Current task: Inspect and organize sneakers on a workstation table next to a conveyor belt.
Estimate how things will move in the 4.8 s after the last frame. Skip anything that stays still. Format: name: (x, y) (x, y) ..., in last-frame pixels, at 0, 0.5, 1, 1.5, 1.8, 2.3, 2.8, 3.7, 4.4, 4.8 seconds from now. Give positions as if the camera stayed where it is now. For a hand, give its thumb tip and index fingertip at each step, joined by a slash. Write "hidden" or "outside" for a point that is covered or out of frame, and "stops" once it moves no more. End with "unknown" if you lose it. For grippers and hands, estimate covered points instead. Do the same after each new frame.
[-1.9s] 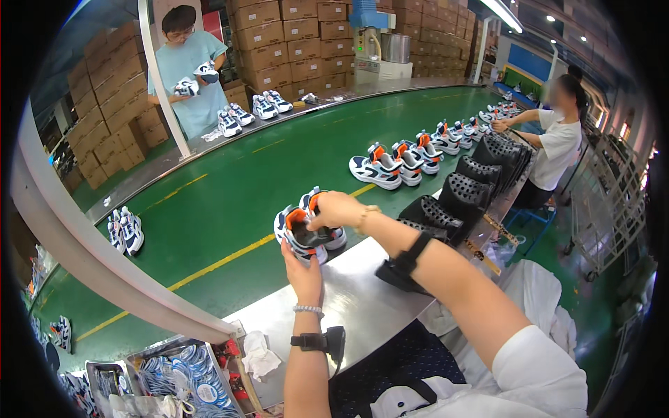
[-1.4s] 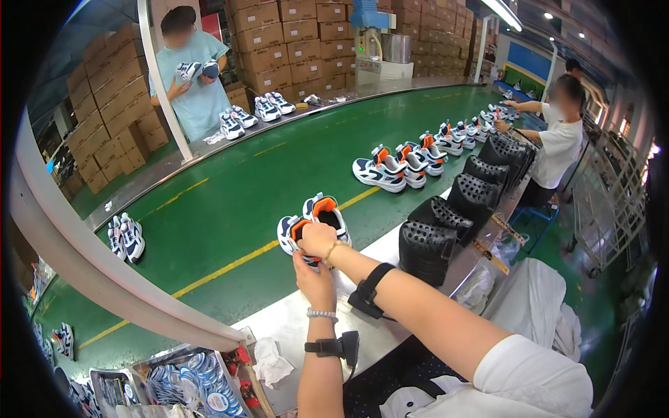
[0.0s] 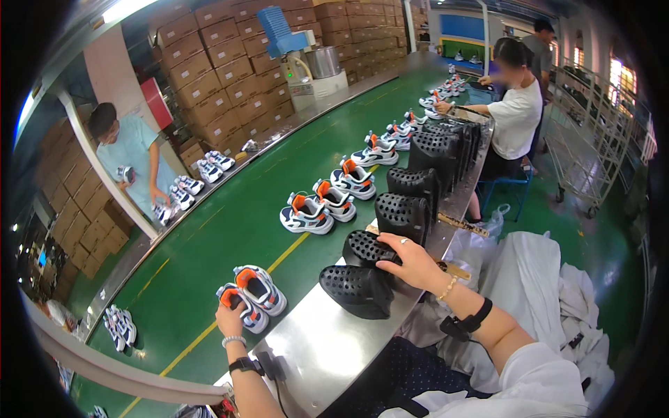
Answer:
white, navy and orange sneaker: (243, 309) (237, 311) (237, 311) (237, 311) (237, 311) (237, 311) (237, 311) (211, 338) (194, 340) (194, 340)
white, navy and orange sneaker: (261, 288) (250, 296) (251, 296) (244, 300) (241, 303) (238, 303) (236, 301) (225, 315) (212, 324) (212, 324)
white, navy and orange sneaker: (305, 217) (305, 217) (305, 217) (305, 217) (305, 217) (305, 217) (305, 217) (305, 217) (274, 240) (270, 277)
black perforated shoe insert: (370, 247) (381, 247) (401, 221) (252, 287) (251, 284) hidden hidden hidden hidden hidden
left hand: (244, 303)/(230, 297) (270, 308)/(249, 299) (279, 308)/(265, 298) (276, 311)/(262, 303) (273, 313)/(260, 305) (270, 316)/(258, 309) (265, 319)/(254, 313) (235, 325)/(222, 320) (294, 250)/(280, 236) (283, 279)/(275, 282)
right hand: (379, 264)/(381, 239) (393, 269)/(397, 243) (407, 251)/(417, 219) (248, 297)/(254, 283) (248, 294)/(251, 285) (251, 297)/(255, 293) (250, 298)/(253, 291) (254, 334)/(251, 322) (353, 301)/(372, 281) (360, 297)/(379, 276)

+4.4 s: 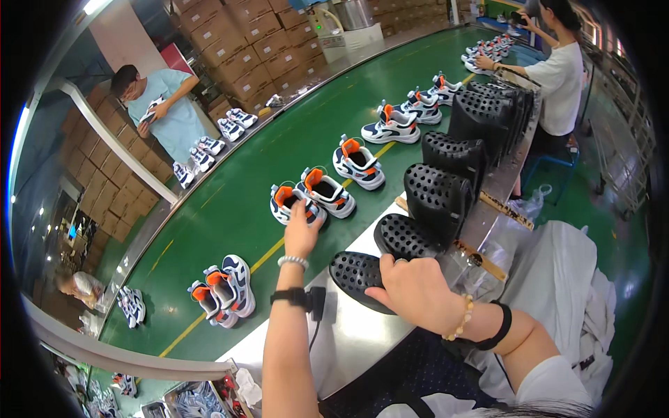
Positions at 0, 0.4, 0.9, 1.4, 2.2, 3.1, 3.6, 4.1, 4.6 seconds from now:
white, navy and orange sneaker: (295, 207) (287, 248) (283, 252) (280, 251) (266, 252) (272, 259) (266, 264) stops
white, navy and orange sneaker: (328, 193) (328, 193) (328, 193) (328, 193) (328, 193) (328, 193) (303, 212) (285, 257) (283, 258)
black perforated shoe insert: (359, 274) (367, 269) (316, 251) hidden hidden hidden hidden hidden hidden
black perforated shoe insert: (405, 236) (405, 236) (405, 236) (405, 236) (405, 236) (411, 233) (414, 234) (346, 244) (278, 249)
left hand: (317, 219)/(302, 202) (301, 252)/(293, 253) (291, 280)/(269, 269) (294, 277)/(272, 268) (287, 280)/(275, 270) (282, 294)/(271, 280) (314, 235)/(305, 217) (295, 270)/(289, 261) (293, 273)/(288, 263)
right hand: (370, 294)/(396, 274) (379, 290)/(405, 268) (319, 272)/(355, 245) (275, 254)/(281, 246) (264, 263)/(269, 260) (428, 262)/(433, 229) (425, 267)/(434, 231) (363, 266)/(372, 239) (274, 252)/(284, 243)

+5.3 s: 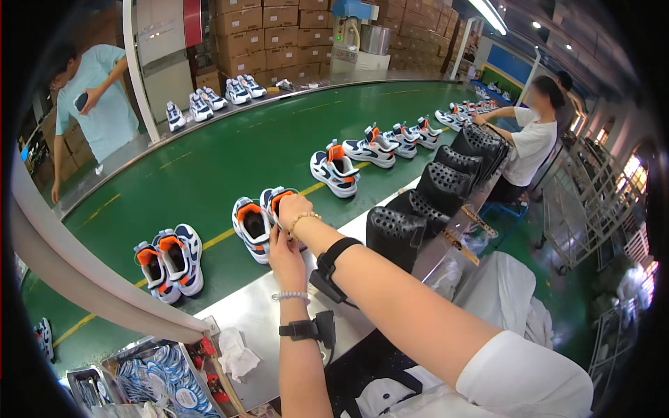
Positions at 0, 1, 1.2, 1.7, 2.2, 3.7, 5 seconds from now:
white, navy and orange sneaker: (253, 229) (253, 229) (218, 232) (188, 253) stops
white, navy and orange sneaker: (278, 209) (266, 208) (245, 218) (218, 240) stops
white, navy and orange sneaker: (334, 171) (334, 171) (334, 171) (326, 174) (310, 207) (293, 214) (288, 222)
left hand: (291, 240)/(286, 226) (288, 241)/(277, 229) (265, 243)/(252, 231) (329, 196)/(324, 179) (321, 228)/(304, 214) (313, 234)/(297, 232) (313, 227)/(290, 237)
right hand: (281, 211)/(284, 210) (271, 210)/(272, 212) (275, 226)/(275, 216) (399, 243)/(415, 230) (400, 251)/(419, 239) (404, 241)/(422, 233) (397, 244)/(417, 235)

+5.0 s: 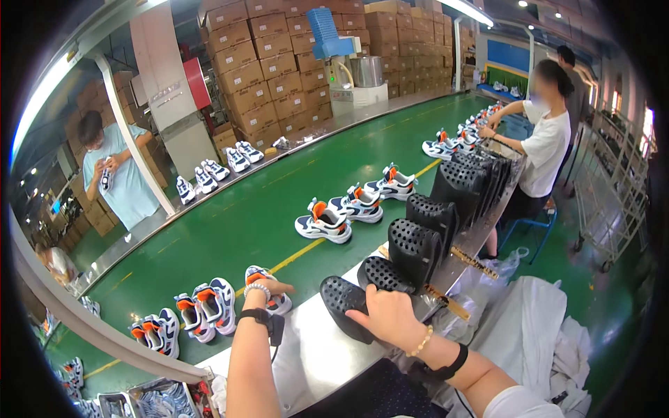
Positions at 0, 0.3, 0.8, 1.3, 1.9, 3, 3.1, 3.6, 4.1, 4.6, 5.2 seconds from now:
white, navy and orange sneaker: (268, 289) (265, 284) (255, 289) (246, 300) (246, 300) (219, 307) stops
white, navy and orange sneaker: (323, 225) (323, 225) (323, 225) (323, 225) (323, 225) (323, 225) (287, 243) (283, 250) (259, 280) (250, 292) (239, 299)
black perforated shoe insert: (344, 298) (344, 287) (271, 284) hidden hidden hidden hidden hidden hidden hidden hidden
black perforated shoe insert: (385, 275) (385, 275) hidden hidden hidden (374, 281) (373, 283) (374, 279) (382, 281) (315, 263) (243, 293)
left hand: (291, 292)/(276, 300) (293, 299)/(275, 296) (269, 289)/(265, 283) (246, 279)/(249, 276) (243, 282)/(249, 283) (278, 259)/(269, 240) (301, 258)/(295, 240) (304, 261)/(294, 257) (283, 296)/(279, 295) (278, 301)/(276, 303) (264, 317)/(255, 309)
right hand: (342, 315)/(369, 303) (348, 303)/(373, 290) (273, 288)/(298, 273) (253, 289)/(266, 283) (251, 292)/(261, 291) (394, 296)/(398, 275) (386, 301)/(395, 276) (385, 298)/(397, 270) (398, 291)/(401, 270) (335, 286)/(340, 255) (248, 295)/(255, 286)

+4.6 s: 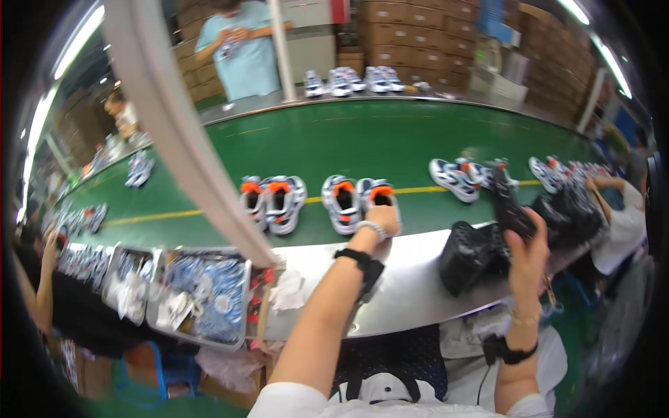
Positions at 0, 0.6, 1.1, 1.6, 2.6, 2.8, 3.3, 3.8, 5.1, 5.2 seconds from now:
white, navy and orange sneaker: (342, 203) (342, 203) (342, 203) (342, 203) (318, 198) (316, 198) (270, 211) stops
white, navy and orange sneaker: (378, 204) (376, 205) (369, 201) (360, 201) (368, 207) (357, 210) (306, 199) stops
white, navy and orange sneaker: (455, 180) (455, 180) (455, 180) (455, 180) (455, 180) (455, 180) (455, 180) (435, 200) (413, 207) (383, 198)
black perforated shoe insert: (509, 205) (380, 201) hidden hidden hidden hidden hidden hidden hidden hidden
left hand: (394, 226)/(389, 226) (382, 233)/(377, 221) (377, 233)/(372, 222) (375, 233)/(368, 225) (355, 210)/(346, 193) (348, 212)/(345, 191) (436, 184)/(438, 165) (437, 203)/(420, 205) (408, 219)/(397, 209) (402, 224)/(393, 211)
right hand: (508, 232)/(520, 210) (382, 206)/(392, 201) (376, 205)/(378, 206) (368, 209)/(371, 206) (379, 240)/(382, 233) (405, 250)/(411, 247) (407, 303)/(405, 298) (411, 312)/(410, 314) (405, 307)/(405, 304) (403, 307)/(403, 304)

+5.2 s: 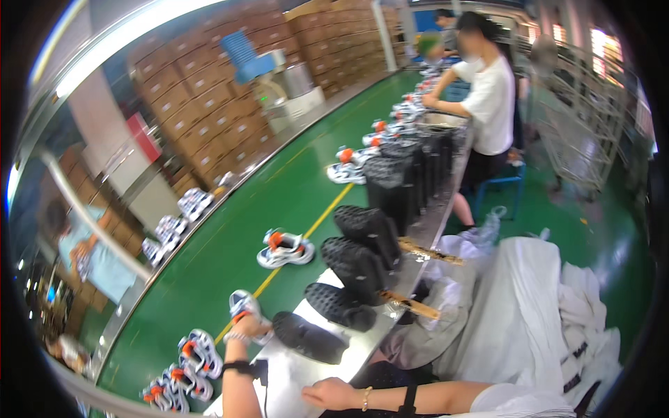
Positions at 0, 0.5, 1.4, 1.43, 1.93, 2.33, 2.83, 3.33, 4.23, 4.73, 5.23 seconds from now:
white, navy and orange sneaker: (249, 316) (260, 309) (238, 334) (238, 335) (231, 339) (223, 342) (224, 339) (219, 341) (237, 334) (223, 329) (223, 329)
black perforated shoe insert: (308, 336) (308, 336) (274, 312) (263, 313) (248, 324) hidden hidden hidden hidden hidden hidden
left hand: (279, 321)/(269, 315) (276, 325)/(265, 322) (238, 313)/(239, 312) (239, 313)/(239, 312) (237, 317)/(240, 315) (235, 319)/(238, 314) (235, 319)/(237, 313) (250, 328)/(239, 320) (250, 334)/(240, 328) (232, 315)/(223, 309) (263, 317)/(262, 314)
right hand: (312, 391)/(314, 387) (304, 385)/(305, 379) (277, 327)/(299, 302) (267, 327)/(288, 302) (238, 323)/(251, 313) (241, 329)/(250, 323) (242, 329)/(248, 326) (251, 356)/(247, 342) (275, 345)/(277, 336) (284, 342)/(288, 335) (354, 400)/(350, 396)

